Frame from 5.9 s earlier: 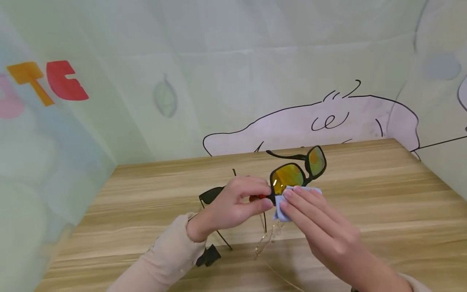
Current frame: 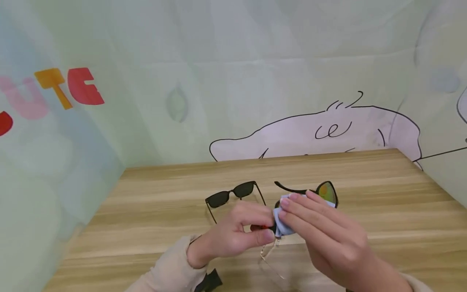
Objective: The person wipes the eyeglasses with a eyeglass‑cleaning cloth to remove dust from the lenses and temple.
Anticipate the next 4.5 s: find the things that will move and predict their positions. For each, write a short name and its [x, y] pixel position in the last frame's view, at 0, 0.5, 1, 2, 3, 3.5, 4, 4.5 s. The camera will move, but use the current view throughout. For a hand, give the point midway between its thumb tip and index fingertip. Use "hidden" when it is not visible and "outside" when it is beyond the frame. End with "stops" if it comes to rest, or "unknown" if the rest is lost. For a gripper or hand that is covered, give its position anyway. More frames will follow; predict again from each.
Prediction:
sunglasses with yellow mirrored lenses: [309, 207] [309, 204] [305, 204] [300, 199] [303, 199] [310, 204] [304, 204] [311, 207]
light blue cleaning cloth: hidden [295, 211] [295, 232] [307, 213] [310, 216] [292, 220] [312, 224] [291, 222]
left hand: [267, 234] [268, 231] [260, 233] [261, 227] [263, 226] [269, 229] [259, 229] [265, 233]

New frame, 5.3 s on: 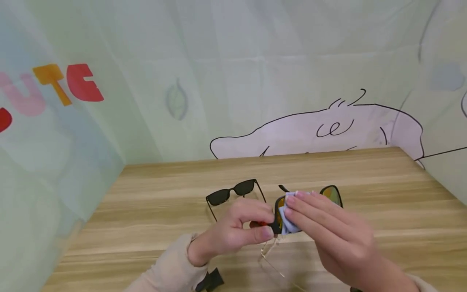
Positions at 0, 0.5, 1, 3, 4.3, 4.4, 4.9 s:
sunglasses with yellow mirrored lenses: [311, 207] [310, 203] [309, 207] [308, 198] [298, 200] [298, 198] [289, 195]
light blue cleaning cloth: [296, 212] [294, 231] hidden [291, 221] [317, 197] [317, 202] [325, 208]
left hand: [265, 231] [262, 229] [265, 233] [266, 226] [253, 218] [251, 216] [243, 212]
right hand: [291, 218] [277, 240] unknown

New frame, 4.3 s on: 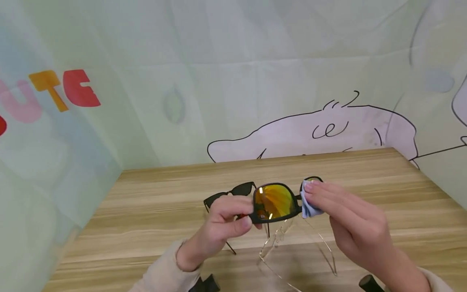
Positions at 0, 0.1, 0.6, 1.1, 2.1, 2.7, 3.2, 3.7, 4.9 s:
sunglasses with yellow mirrored lenses: [293, 200] [293, 198] [284, 196] [293, 203] [286, 196] [291, 199] [291, 200] [294, 199] [289, 194]
light blue cleaning cloth: [312, 198] [312, 202] [319, 208] [323, 196] [325, 203] [313, 215] [324, 197] [309, 206] [310, 202]
left hand: [249, 219] [247, 218] [239, 214] [241, 221] [238, 214] [243, 217] [243, 220] [250, 219] [246, 213]
right hand: [306, 200] [304, 205] [312, 209] [319, 194] [320, 203] [308, 217] [317, 195] [306, 210] [304, 212]

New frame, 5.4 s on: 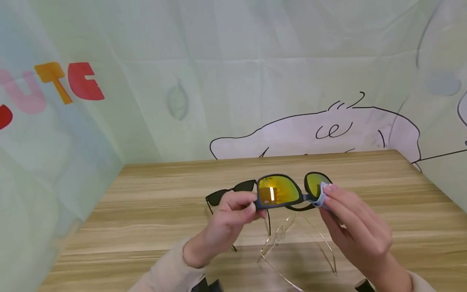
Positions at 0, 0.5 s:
light blue cleaning cloth: [323, 196] [335, 197]
left hand: [252, 206] [262, 205]
right hand: [311, 203] [323, 197]

